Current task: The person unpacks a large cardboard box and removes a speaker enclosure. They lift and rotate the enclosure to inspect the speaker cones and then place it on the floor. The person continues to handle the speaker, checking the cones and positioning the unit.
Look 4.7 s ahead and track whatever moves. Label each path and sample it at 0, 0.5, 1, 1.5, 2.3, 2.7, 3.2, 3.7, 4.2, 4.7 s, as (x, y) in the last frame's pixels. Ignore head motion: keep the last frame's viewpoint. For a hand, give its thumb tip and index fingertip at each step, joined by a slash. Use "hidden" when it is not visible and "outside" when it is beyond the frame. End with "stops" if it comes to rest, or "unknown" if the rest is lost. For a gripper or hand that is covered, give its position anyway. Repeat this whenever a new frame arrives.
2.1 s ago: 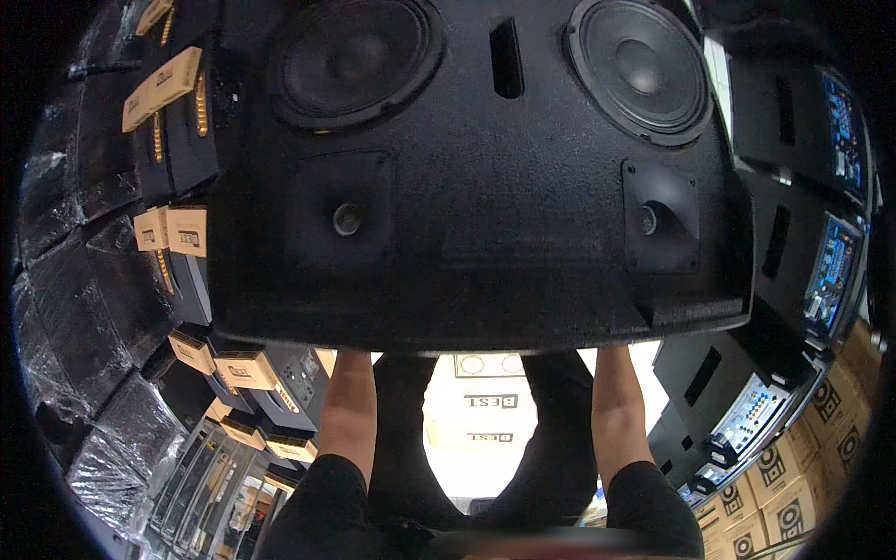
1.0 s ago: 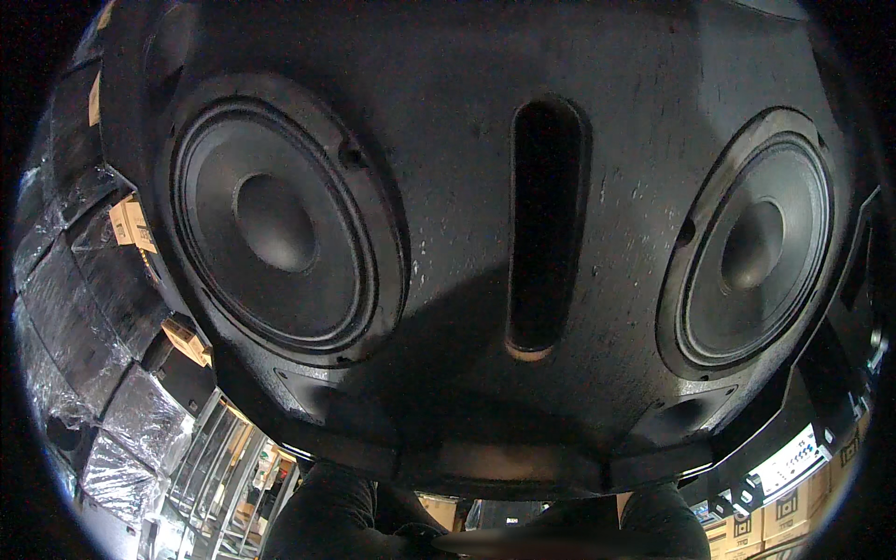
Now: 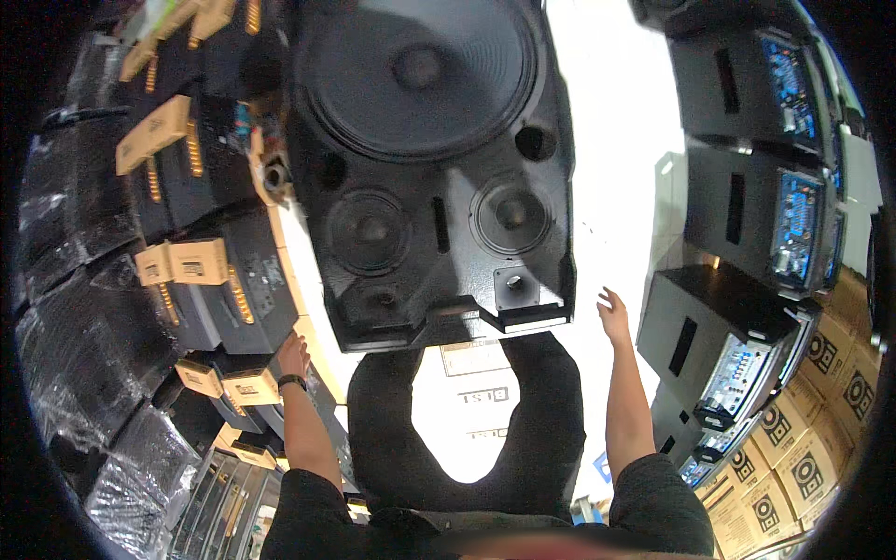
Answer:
left hand: (300, 337)/(300, 332) (372, 397)/(362, 377) (537, 418)/(501, 409) (488, 378)/(487, 369) (383, 264)/(370, 273) (379, 267)/(365, 273) (384, 264)/(366, 272) (398, 257)/(375, 271) (428, 233)/(428, 232) (422, 224)/(431, 226)
right hand: (599, 304)/(604, 287) (637, 369)/(639, 347) (743, 208)/(731, 191) (534, 222)/(505, 212) (389, 187)/(368, 179) (388, 190)/(368, 179) (361, 202)/(343, 197) (349, 201)/(340, 197) (339, 213)/(332, 211) (337, 221)/(329, 220)

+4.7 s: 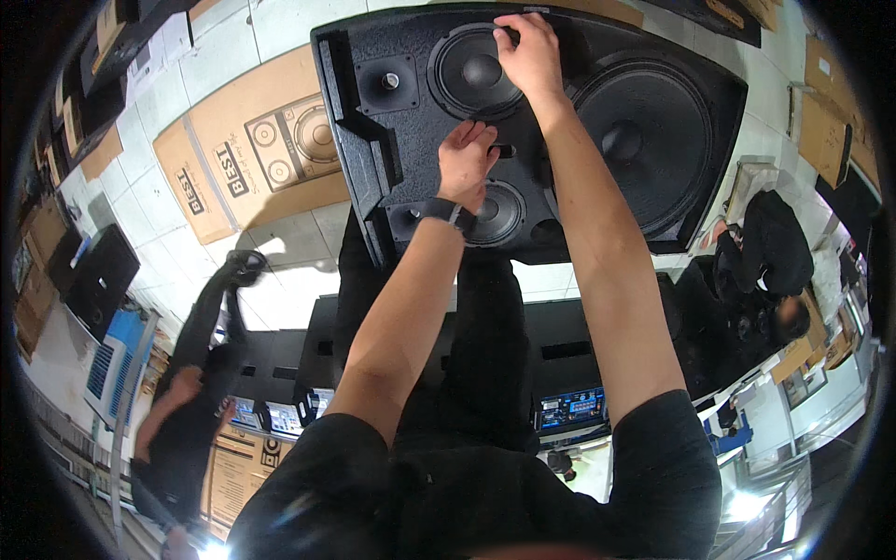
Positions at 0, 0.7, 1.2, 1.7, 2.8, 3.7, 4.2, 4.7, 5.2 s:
left hand: (488, 130)/(471, 126) (471, 32)/(479, 21) (463, 39)/(471, 23) (505, 48)/(516, 41) (481, 171)/(493, 162) (434, 195)/(446, 190) (434, 192)/(438, 191) (445, 169)/(450, 171) (453, 164)/(457, 164)
right hand: (497, 30)/(500, 21) (471, 127)/(504, 111) (474, 116)/(501, 105) (483, 110)/(517, 99) (497, 214)/(516, 208) (512, 211)/(514, 207) (516, 212)/(514, 209) (495, 225)/(499, 225) (486, 221)/(490, 225)

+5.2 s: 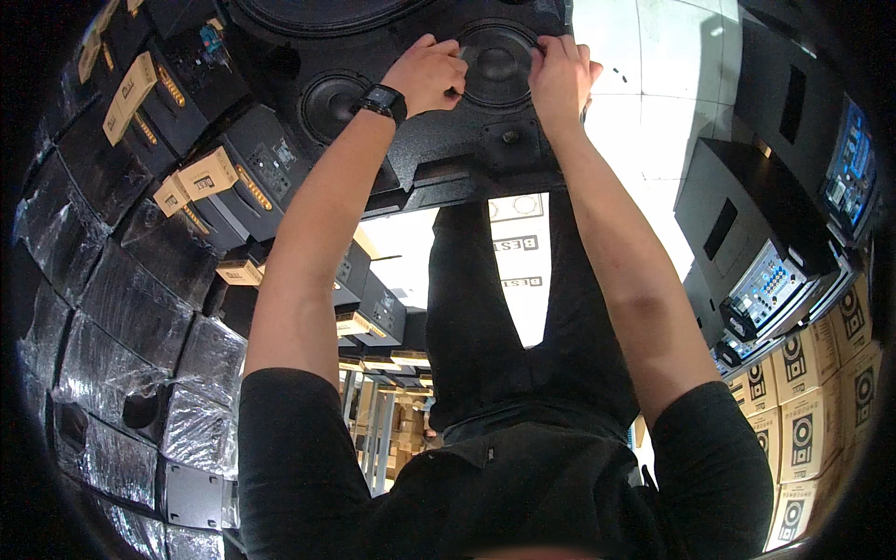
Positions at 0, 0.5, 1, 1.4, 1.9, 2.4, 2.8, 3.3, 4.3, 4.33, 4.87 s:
left hand: (453, 99)/(454, 94) (477, 114)/(475, 109) (475, 112)/(473, 106) (447, 76)/(442, 49) (450, 57)/(442, 54) (454, 46)/(448, 43) (455, 44)/(447, 40) (428, 72)/(418, 58) (316, 92)/(312, 85) stops
right hand: (534, 50)/(541, 43) (521, 34)/(519, 25) (518, 33)/(519, 23) (543, 62)/(540, 42) (525, 33)/(526, 29) (529, 35)/(532, 31) (530, 36)/(534, 32) (521, 44)/(526, 32) (380, 80)/(381, 68) stops

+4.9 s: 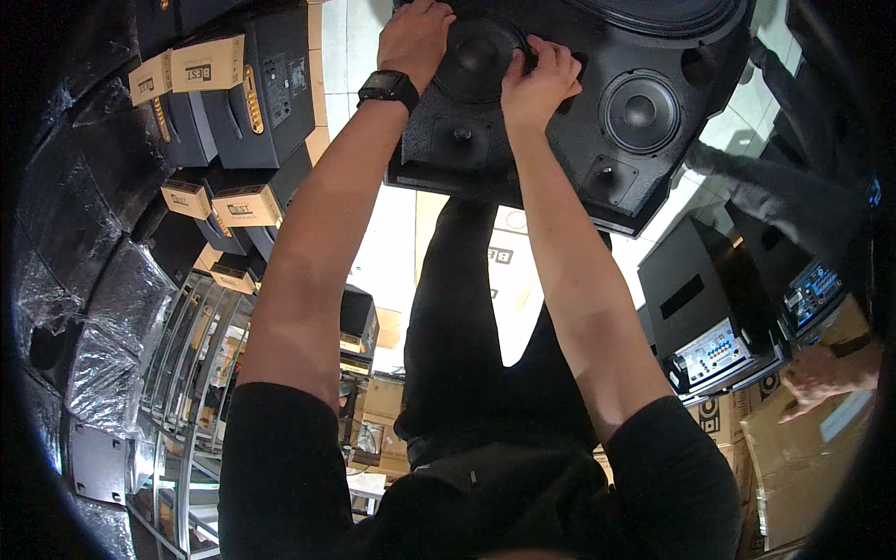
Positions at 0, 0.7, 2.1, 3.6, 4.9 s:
left hand: (446, 17)/(441, 12) (412, 69)/(414, 55) (441, 106)/(424, 84) (444, 27)/(447, 18) (431, 45)/(433, 19)
right hand: (517, 54)/(529, 39) (501, 116)/(510, 109) (521, 65)/(537, 62) (485, 107)/(493, 108) (534, 81)/(564, 73)

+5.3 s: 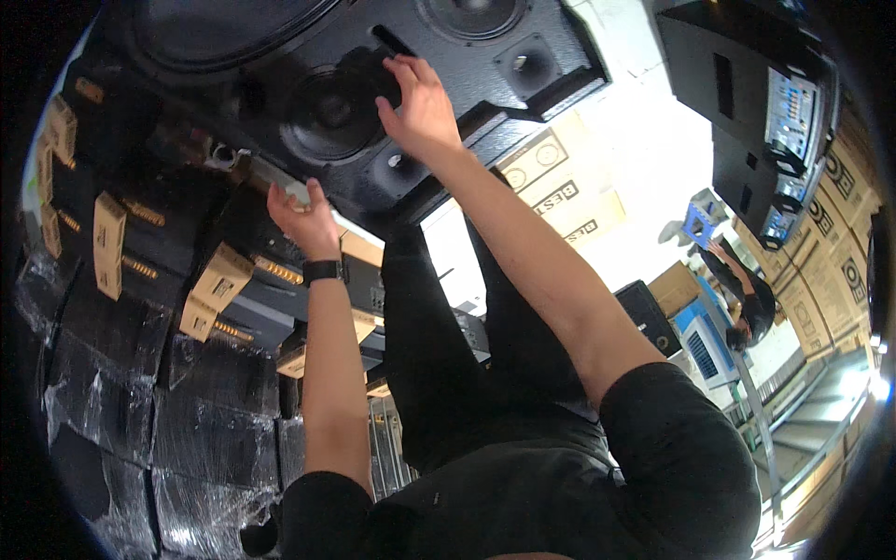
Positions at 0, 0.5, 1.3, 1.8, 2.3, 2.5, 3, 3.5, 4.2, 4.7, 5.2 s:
large black speaker enclosure: (357, 35) (357, 37) (365, 40) (371, 34) (357, 27) (352, 17) (331, 10) stops
left hand: (315, 178)/(280, 180) (355, 175)/(307, 187) (370, 145)/(319, 81) (380, 163)/(293, 144) (388, 169)/(296, 192) (391, 173)/(301, 189) (298, 187)/(283, 192) (138, 6)/outside unknown
right hand: (387, 98)/(396, 61) (557, 73)/(599, 50) (560, 70)/(602, 55) (542, 71)/(597, 53) (533, 75)/(599, 40) (518, 71)/(571, 21) (490, 18)/outside (379, 56)/(392, 47) (358, 20)/(372, 13) (358, 16)/(367, 19) (356, 18)/(360, 25)

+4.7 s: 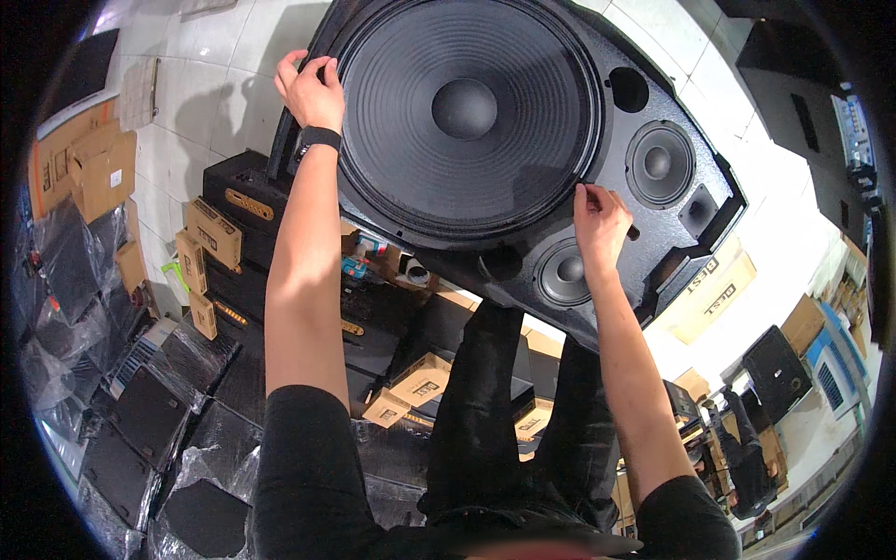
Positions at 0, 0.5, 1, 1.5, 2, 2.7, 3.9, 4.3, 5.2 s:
left hand: (334, 62)/(327, 61) (334, 58)/(330, 58) (331, 51)/(323, 50) (320, 54)/(312, 50) (318, 53)/(310, 49) (308, 61)/(307, 49) (510, 417)/(501, 412) (670, 386)/(654, 374) (752, 283)/(734, 283)
right hand: (583, 189)/(588, 189) (581, 191)/(584, 196) (570, 203)/(577, 197) (575, 199)/(576, 200) (574, 191)/(575, 193) (568, 244)/(566, 243) (726, 329)/(726, 313) (780, 340)/(779, 330) unknown

